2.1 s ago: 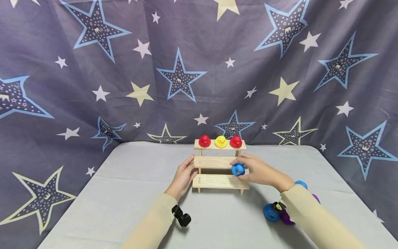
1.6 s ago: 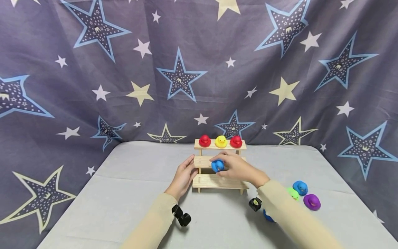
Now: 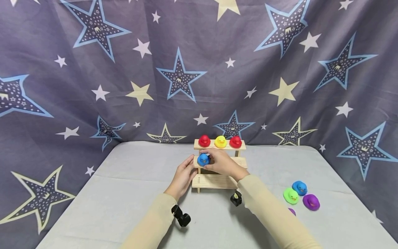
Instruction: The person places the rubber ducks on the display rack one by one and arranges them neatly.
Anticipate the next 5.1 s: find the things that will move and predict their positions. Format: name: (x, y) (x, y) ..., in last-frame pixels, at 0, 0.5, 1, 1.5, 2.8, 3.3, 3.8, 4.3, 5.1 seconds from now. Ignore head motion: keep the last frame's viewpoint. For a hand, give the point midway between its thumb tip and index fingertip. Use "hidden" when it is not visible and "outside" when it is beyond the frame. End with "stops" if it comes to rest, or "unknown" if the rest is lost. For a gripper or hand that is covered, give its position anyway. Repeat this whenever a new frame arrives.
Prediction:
right hand: (198, 159) (198, 160) (202, 160) (212, 164) (259, 179) (276, 189) (280, 193) stops

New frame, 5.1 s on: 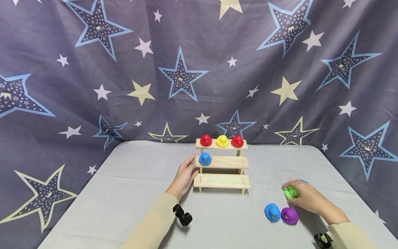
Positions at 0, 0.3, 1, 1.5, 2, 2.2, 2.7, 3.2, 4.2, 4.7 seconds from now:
green rubber duck: (291, 193) (289, 189) (273, 176) (257, 170) (239, 165) (234, 163) (227, 161) (224, 160) stops
right hand: (280, 194) (278, 189) (262, 176) (247, 170) (229, 165) (224, 163) (218, 160) stops

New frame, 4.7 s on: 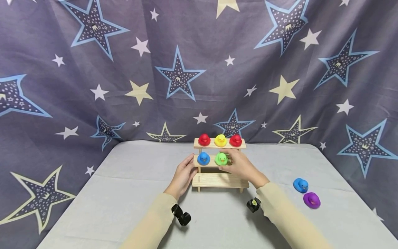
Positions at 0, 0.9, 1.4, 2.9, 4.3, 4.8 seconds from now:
purple rubber duck: (312, 201) (312, 201) hidden (312, 198) (308, 192) (297, 185)
right hand: (215, 159) (237, 166) (254, 173) (303, 200) (297, 193) (287, 186)

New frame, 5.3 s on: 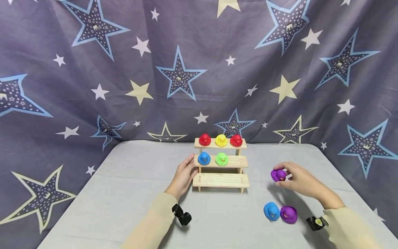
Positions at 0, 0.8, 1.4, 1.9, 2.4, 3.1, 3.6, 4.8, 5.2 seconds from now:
purple rubber duck: (279, 175) (249, 162) (242, 161) (240, 160) stops
right hand: (270, 176) (242, 163) (235, 161) (232, 160) (232, 160) (234, 160) (239, 160) (257, 193) (260, 205)

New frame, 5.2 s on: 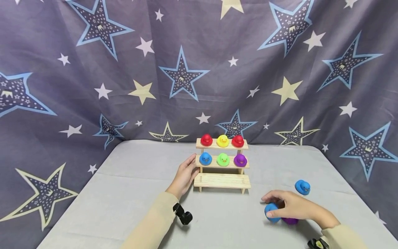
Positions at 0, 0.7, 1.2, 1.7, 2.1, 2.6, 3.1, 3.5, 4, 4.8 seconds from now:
blue rubber duck: (272, 212) (272, 211) (272, 211) (267, 203) (257, 196) (243, 186) (224, 181) (212, 179) (208, 179) (207, 180)
right hand: (261, 206) (262, 213) (263, 214) (257, 205) (247, 198) (234, 189) (217, 183) (205, 180) (201, 178) (200, 180)

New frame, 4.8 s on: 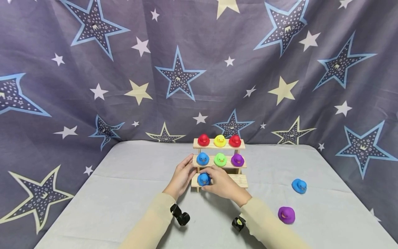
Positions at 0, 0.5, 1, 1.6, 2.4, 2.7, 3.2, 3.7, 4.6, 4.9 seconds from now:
right hand: (197, 180) (197, 180) (198, 179) (203, 181) (227, 183) (241, 185) (262, 195) (273, 212) (276, 217) (276, 216)

